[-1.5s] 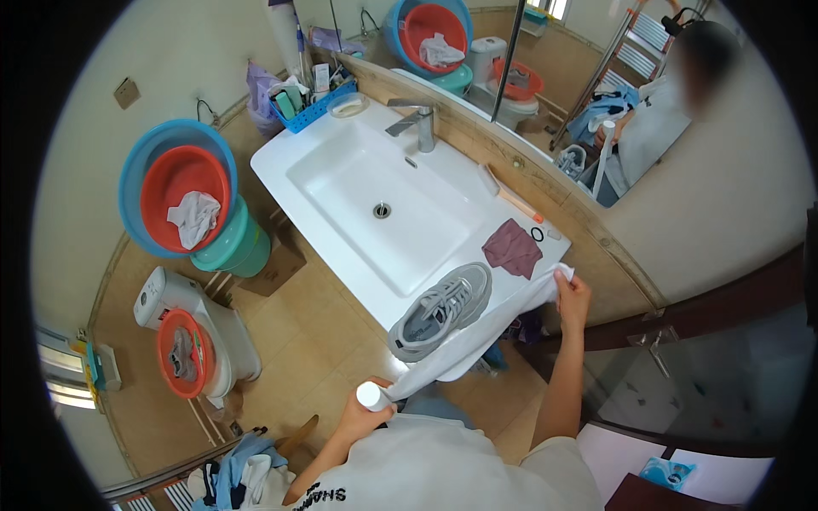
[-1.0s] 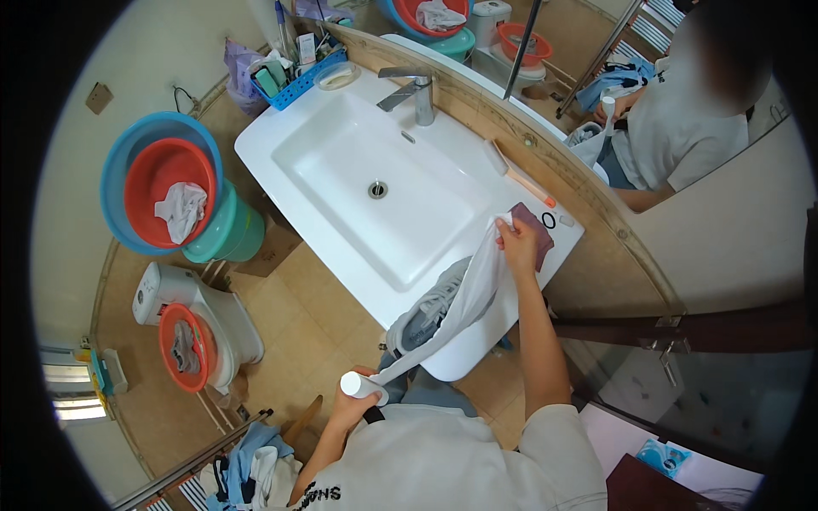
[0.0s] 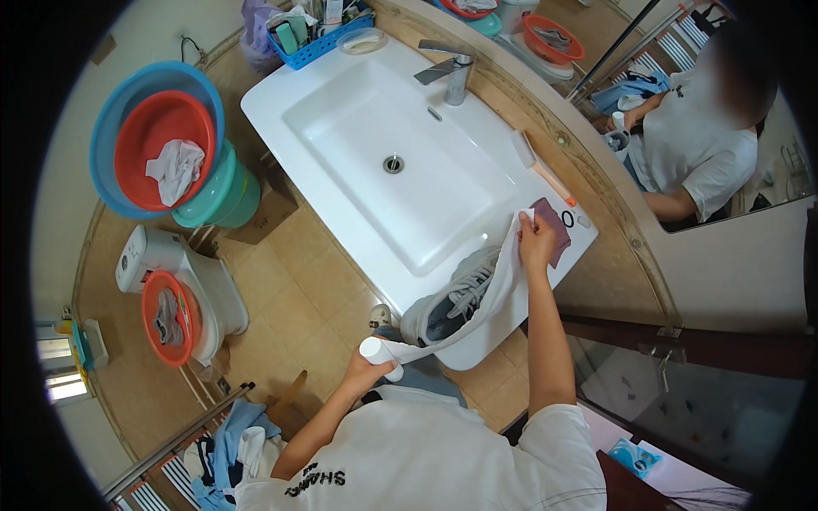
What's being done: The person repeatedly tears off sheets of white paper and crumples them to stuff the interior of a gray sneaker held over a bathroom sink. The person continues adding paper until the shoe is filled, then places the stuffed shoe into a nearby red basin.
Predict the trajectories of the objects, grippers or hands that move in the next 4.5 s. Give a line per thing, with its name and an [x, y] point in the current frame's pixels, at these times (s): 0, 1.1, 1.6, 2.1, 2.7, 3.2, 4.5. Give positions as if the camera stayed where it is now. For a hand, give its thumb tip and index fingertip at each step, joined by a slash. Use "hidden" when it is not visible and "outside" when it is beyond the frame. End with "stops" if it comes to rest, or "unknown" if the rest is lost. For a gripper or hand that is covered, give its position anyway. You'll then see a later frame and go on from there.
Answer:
white paper roll: [377, 354] [372, 326] [378, 322] [384, 314] [385, 318] [382, 316] [367, 322]
long white paper strip: [488, 307] [484, 300] [475, 311] [481, 308] [480, 310] [480, 305] [462, 316]
left hand: [396, 364]/[390, 346] [389, 329]/[381, 317] [396, 325]/[388, 314] [399, 321]/[393, 307] [400, 320]/[395, 309] [398, 319]/[392, 309] [382, 327]/[375, 316]
right hand: [521, 213]/[522, 224] [484, 239]/[488, 244] [485, 251]/[487, 256] [481, 249]/[488, 251] [476, 251]/[490, 255] [472, 251]/[489, 260] [486, 276]/[477, 259]

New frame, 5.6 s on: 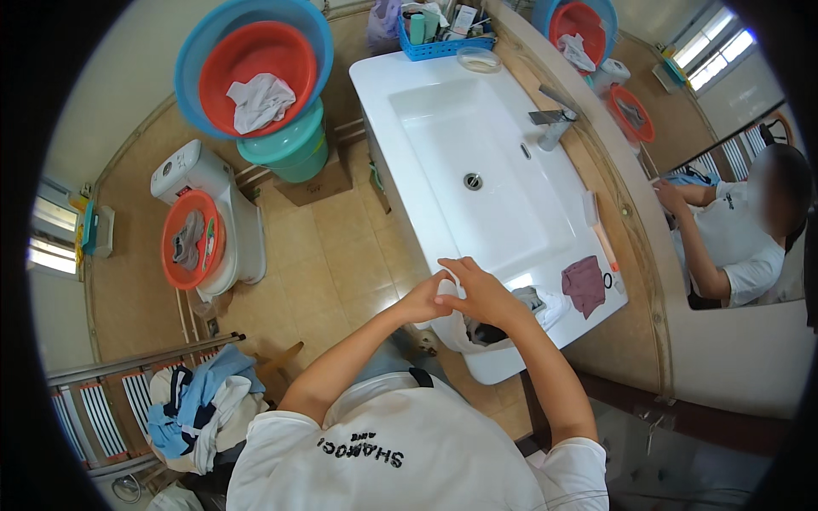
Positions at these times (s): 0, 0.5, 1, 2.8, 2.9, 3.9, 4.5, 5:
white paper roll: [446, 290] [421, 300] [421, 287] [462, 280] [463, 280] [489, 275] [510, 260] [529, 258]
long white paper strip: [470, 342] [470, 340] [476, 336] [475, 329] [474, 329] [475, 322] [493, 296] [509, 287]
left hand: [450, 309]/[457, 285] [429, 313]/[432, 294] [429, 301]/[434, 282] [477, 359]/[474, 304] [477, 359]/[473, 304] [474, 351]/[484, 301] [469, 354]/[481, 297] [465, 355]/[484, 298]
right hand: [444, 297]/[446, 265] [482, 346]/[485, 322] [496, 342]/[501, 335] [469, 288]/[481, 276] [471, 285]/[483, 275] [493, 287]/[507, 275] [514, 273]/[522, 264] [524, 272]/[540, 264]

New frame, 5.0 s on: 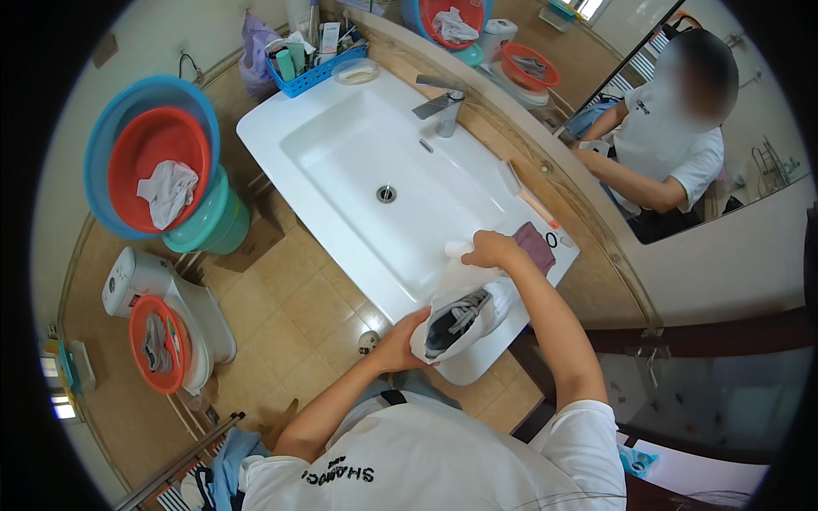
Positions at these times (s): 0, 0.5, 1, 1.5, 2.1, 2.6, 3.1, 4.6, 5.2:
white paper roll: [464, 250] [490, 251] [519, 263] [522, 268] [524, 289] [521, 271] [514, 251] [524, 296] [525, 300]
long white paper strip: [454, 287] [475, 283] [490, 291] [493, 293] [482, 302] [478, 299] [475, 282] [463, 305] [463, 308]
left hand: [435, 367]/[432, 308] [433, 366]/[436, 311] [424, 365]/[439, 312] [424, 359]/[449, 309] [432, 300]/[448, 300] [464, 277]/[472, 278] [450, 288]/[456, 269] [497, 300]/[506, 301] [498, 311]/[502, 315]
right hand: [463, 267]/[478, 252] [488, 256]/[505, 254] [514, 270]/[523, 273] [516, 275]/[526, 275] [524, 290]/[523, 287] [522, 273]/[512, 270] [515, 254]/[513, 250] [516, 304]/[517, 310] [512, 305]/[523, 314]

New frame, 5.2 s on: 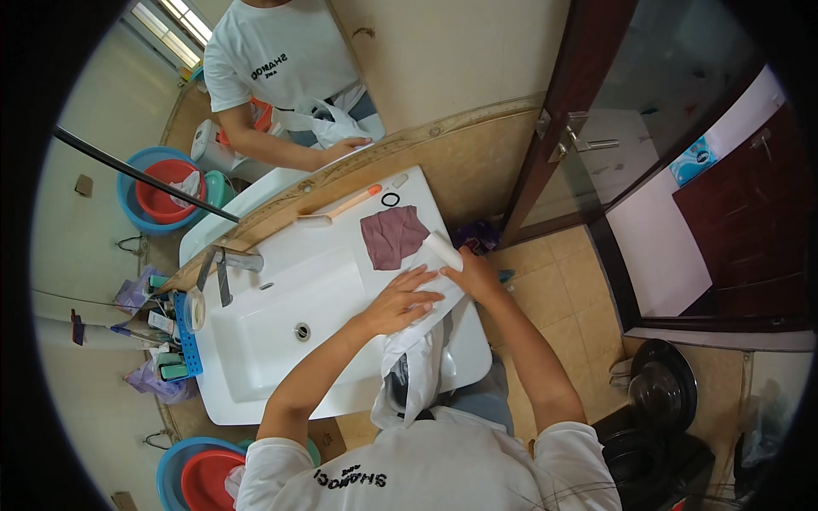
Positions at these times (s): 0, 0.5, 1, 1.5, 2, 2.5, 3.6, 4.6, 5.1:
white paper roll: [445, 252] [501, 227] [521, 296] [516, 314] [536, 319] [544, 314] [479, 280] [489, 277] [498, 289]
long white paper strip: [415, 332] [415, 336] [415, 344] [417, 343] [423, 343] [424, 330] [430, 344] [427, 356] [420, 348]
gray sneaker: [413, 360] [413, 360] [413, 360] [413, 360] [413, 360] [413, 360] [422, 375] [402, 381] [411, 378]
left hand: [429, 307]/[440, 298] [431, 305]/[439, 297] [440, 312]/[442, 300] [447, 303]/[430, 286] [445, 293]/[428, 289] [437, 276]/[428, 283] [407, 279]/[428, 269] [399, 316]/[410, 294] [392, 355]/[401, 327]
right hand: [443, 271]/[460, 258] [493, 242]/[514, 236] [513, 298]/[500, 281] [504, 316]/[497, 302] [524, 317]/[520, 305] [536, 313]/[530, 301] [475, 274]/[467, 268] [487, 269]/[478, 265] [500, 281]/[484, 278]

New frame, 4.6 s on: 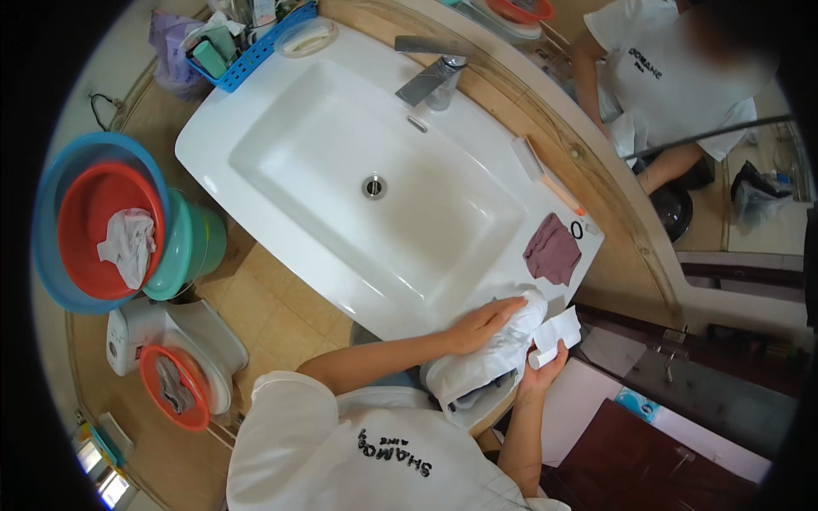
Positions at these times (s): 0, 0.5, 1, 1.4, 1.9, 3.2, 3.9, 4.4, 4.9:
white paper roll: [555, 345] [559, 364] [518, 361] [517, 391] [497, 423] [506, 378] [506, 380] [505, 376] [513, 383]
long white paper strip: [486, 355] [490, 344] [491, 324] [500, 328] [498, 340] [500, 335] [498, 346] [476, 311] [493, 335]
gray sneaker: [483, 372] [486, 373] [479, 361] [483, 363] [496, 372] [518, 372] [513, 384] [482, 343] [503, 367]
left hand: [510, 311]/[524, 302] [472, 329]/[489, 312] [449, 322]/[462, 308] [417, 402]/[432, 400] [443, 402]/[462, 389] [465, 384]/[474, 373] [456, 372]/[461, 350] [445, 331]/[451, 304] [486, 337]/[494, 289]
right hand: [561, 341]/[556, 329] [568, 362]/[560, 347] [526, 356]/[516, 337] [525, 390]/[521, 372] [507, 424]/[507, 405] [511, 379]/[505, 356] [513, 380]/[507, 357] [512, 376]/[507, 354] [521, 383]/[517, 360]

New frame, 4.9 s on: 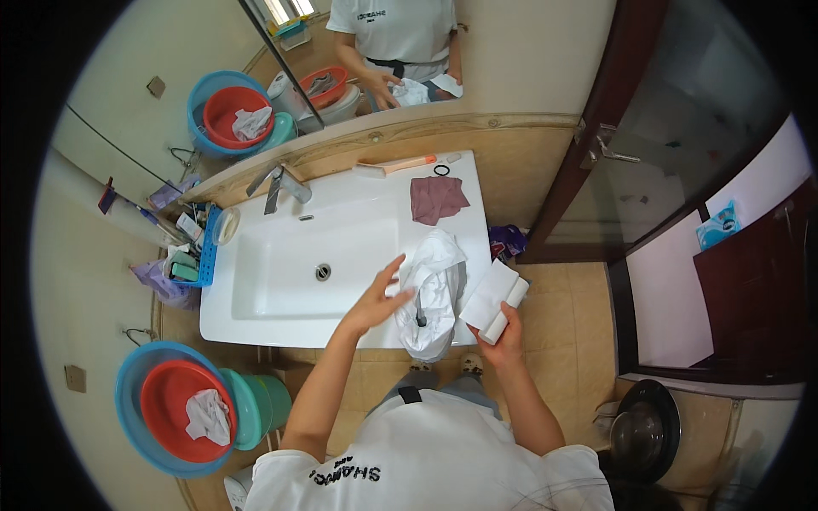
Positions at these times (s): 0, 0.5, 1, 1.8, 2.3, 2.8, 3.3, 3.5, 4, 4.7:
white paper roll: [504, 310] [518, 320] [518, 318] [504, 309] [482, 329] [477, 337] [489, 355] [497, 360] [487, 363] [473, 358]
long white paper strip: [431, 287] [421, 297] [418, 296] [418, 271] stops
short white paper sheet: hidden hidden hidden [453, 297] [388, 321] [373, 338] [392, 367] [395, 362] [387, 352] [415, 386]
left hand: [415, 291]/[403, 259] [453, 262]/[425, 228] [450, 263]/[419, 228] [429, 270]/[433, 275] [314, 293]/[323, 300] [289, 320]/[297, 323] [309, 353]/[319, 343] [317, 355]/[327, 344] [302, 325]/[313, 323] [399, 410]/[405, 401]
right hand: [503, 303]/[493, 292] [518, 314]/[508, 302] [520, 313]/[508, 302] [494, 312]/[484, 289] [472, 321]/[468, 302] [459, 334]/[457, 314] [487, 346]/[475, 333] [486, 352]/[479, 333] [474, 354]/[473, 336] [452, 362]/[460, 343]

